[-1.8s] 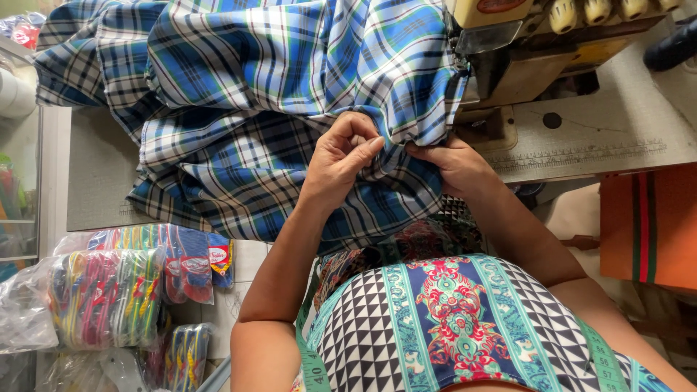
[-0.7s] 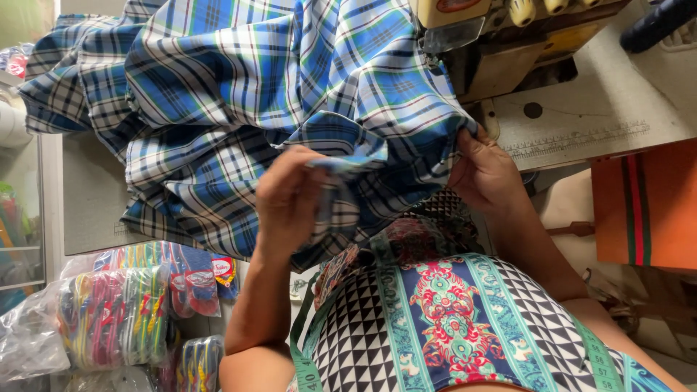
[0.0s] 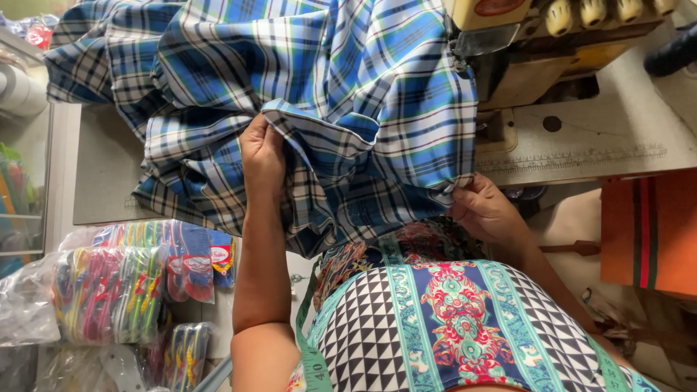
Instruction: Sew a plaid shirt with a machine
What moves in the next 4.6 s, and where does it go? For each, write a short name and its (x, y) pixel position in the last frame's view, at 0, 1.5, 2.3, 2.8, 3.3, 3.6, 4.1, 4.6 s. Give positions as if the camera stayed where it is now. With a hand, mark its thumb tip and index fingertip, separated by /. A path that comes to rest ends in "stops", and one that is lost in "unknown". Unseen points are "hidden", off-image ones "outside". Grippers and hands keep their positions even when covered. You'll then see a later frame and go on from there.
blue plaid shirt: (281, 114) (277, 100) (273, 93) (277, 88) (273, 91) (271, 88) (269, 85) (267, 79)
left hand: (279, 118)/(293, 117) (447, 123)/(442, 79) (435, 64)/(437, 23) (446, 117)/(440, 95) (443, 101)/(435, 76) (436, 89)/(433, 62) (432, 54)/(424, 36) (452, 106)/(444, 98)
right hand: (457, 193)/(454, 188) (443, 195)/(436, 184) (441, 152)/(438, 131) (458, 163)/(446, 152) (440, 191)/(431, 177) (444, 176)/(437, 167) (447, 141)/(445, 136) (442, 154)/(428, 149)

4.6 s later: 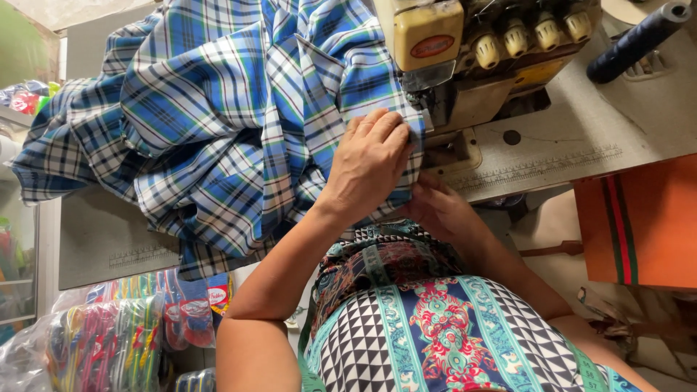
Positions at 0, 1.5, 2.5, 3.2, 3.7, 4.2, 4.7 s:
blue plaid shirt: (237, 136) (236, 120) (251, 129) (251, 135) (247, 145) (249, 159) (243, 152)
left hand: (413, 140)/(405, 133) (416, 136)/(403, 124) (407, 122)/(404, 105) (398, 107)/(397, 87) (415, 143)/(406, 133) (413, 151)/(402, 134) (407, 143)/(405, 125)
right hand: (412, 183)/(398, 181) (424, 154)/(411, 152) (409, 193)/(407, 172) (408, 179)/(418, 167) (405, 184)/(412, 173) (437, 179)/(425, 168) (428, 215)/(423, 200)

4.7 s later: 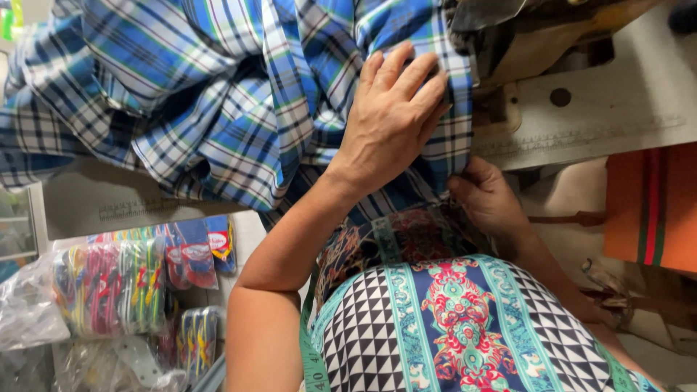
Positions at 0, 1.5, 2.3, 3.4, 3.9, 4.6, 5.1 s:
blue plaid shirt: (240, 96) (245, 87) (239, 69) (244, 75) (244, 80) (241, 81) (244, 74)
left hand: (441, 98)/(444, 75) (473, 135)/(462, 114) (458, 76)/(456, 54) (468, 79)/(459, 47) (329, 77)/(302, 31) (455, 114)/(455, 76) (451, 77)/(449, 38)
right hand: (450, 182)/(446, 165) (440, 175)/(447, 162) (439, 146)/(454, 134) (454, 134)/(469, 119) (468, 146)/(461, 135) (438, 194)/(431, 180) (440, 175)/(437, 156)

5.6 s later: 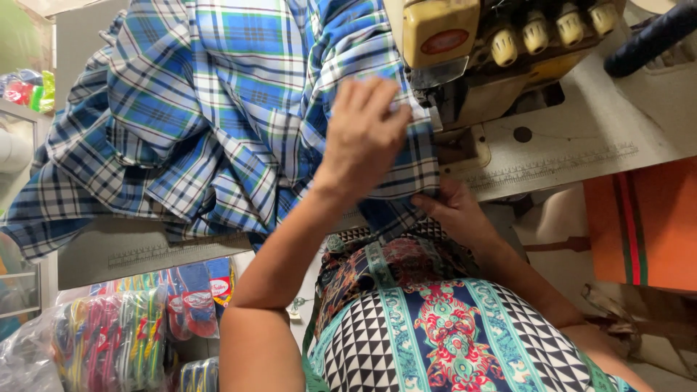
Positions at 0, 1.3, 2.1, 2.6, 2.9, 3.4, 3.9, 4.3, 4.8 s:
blue plaid shirt: (231, 125) (226, 135) (225, 129) (225, 127) (223, 127) (223, 126) (222, 125) (218, 125) (215, 123)
left hand: (409, 113)/(403, 107) (412, 135)/(410, 109) (421, 124)/(420, 110) (420, 127)/(421, 123) (418, 118)/(417, 112) (412, 115)/(410, 105) (418, 120)/(408, 96) (415, 111)/(408, 88) (402, 99)/(394, 64)
right hand: (412, 191)/(409, 197) (408, 190)/(404, 179) (413, 177)/(424, 176) (422, 152)/(417, 164) (424, 151)/(428, 130) (421, 155)/(427, 111) (436, 149)/(430, 122) (438, 142)/(428, 118) (438, 150)/(439, 121)

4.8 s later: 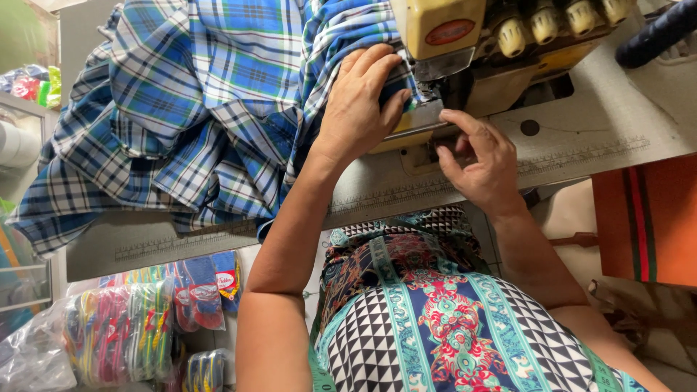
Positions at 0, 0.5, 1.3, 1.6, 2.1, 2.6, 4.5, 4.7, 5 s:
blue plaid shirt: (218, 118) (202, 128) hidden hidden (213, 152) (206, 146) (177, 139) (211, 157) (198, 162)
left hand: (407, 93)/(399, 58) (406, 75)/(397, 35) unknown
right hand: (443, 146)/(445, 115) (449, 158)/(456, 134) (402, 191)/(401, 176) (337, 231)/(321, 210) (324, 211)/(318, 207) (335, 200)/(330, 196) (378, 101)/(396, 113) (361, 129)/(368, 128) (348, 161)/(349, 133)

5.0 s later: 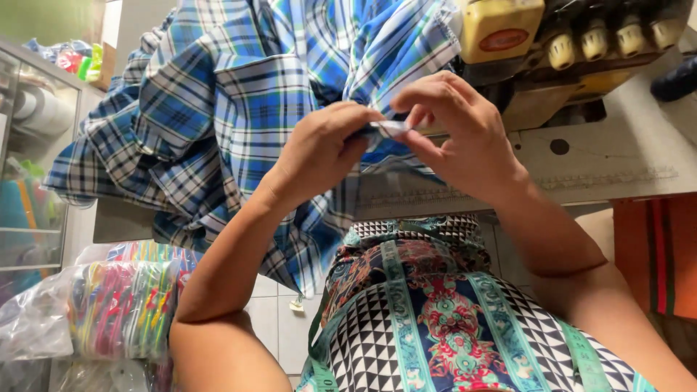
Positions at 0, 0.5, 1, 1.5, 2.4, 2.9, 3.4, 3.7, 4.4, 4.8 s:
blue plaid shirt: (256, 120) (257, 116) (268, 126) (273, 122) (280, 124) (278, 124) (277, 122) (280, 122) stops
left hand: (371, 134)/(385, 112) (365, 140)/(363, 112) (377, 184)/(393, 166) (445, 134)/(449, 128) (448, 129)/(453, 101) (402, 60)/(394, 21) (456, 137)/(467, 115) (458, 138)/(464, 118) (453, 122)/(457, 103) (461, 133)/(462, 122)
right hand: (390, 135)/(397, 107) (403, 64)/(401, 73) (436, 150)/(431, 152) (448, 161)/(448, 165) (450, 198)/(444, 184) (470, 175)/(449, 169) (456, 178)/(451, 175) (454, 189)/(448, 182) (457, 186)/(451, 178) (457, 183)/(451, 178)

